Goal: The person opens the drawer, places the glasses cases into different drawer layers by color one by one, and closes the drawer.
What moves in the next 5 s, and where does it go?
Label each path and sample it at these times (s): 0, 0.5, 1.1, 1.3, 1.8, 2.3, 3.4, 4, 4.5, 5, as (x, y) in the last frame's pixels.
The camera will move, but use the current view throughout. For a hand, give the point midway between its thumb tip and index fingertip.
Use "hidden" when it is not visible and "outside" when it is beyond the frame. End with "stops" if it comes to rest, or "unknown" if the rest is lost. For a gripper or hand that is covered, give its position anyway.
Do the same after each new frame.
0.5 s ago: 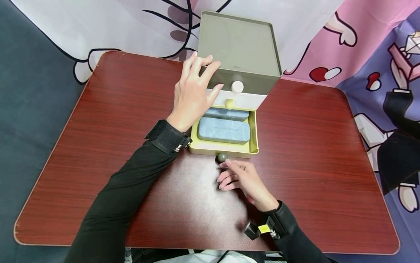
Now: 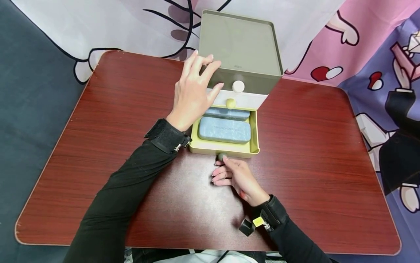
yellow-green drawer with dark knob: (224, 148) (225, 144) (225, 130) (225, 128) (225, 125) (225, 120) (227, 116) (228, 113) stops
right hand: (213, 161) (215, 157) (215, 141) (215, 138) (215, 134) (215, 128) (217, 123) stops

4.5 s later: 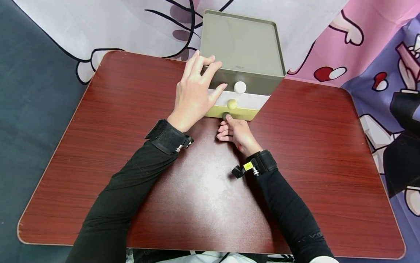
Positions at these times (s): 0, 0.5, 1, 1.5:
right hand: (218, 120) (219, 122) (227, 130) unknown

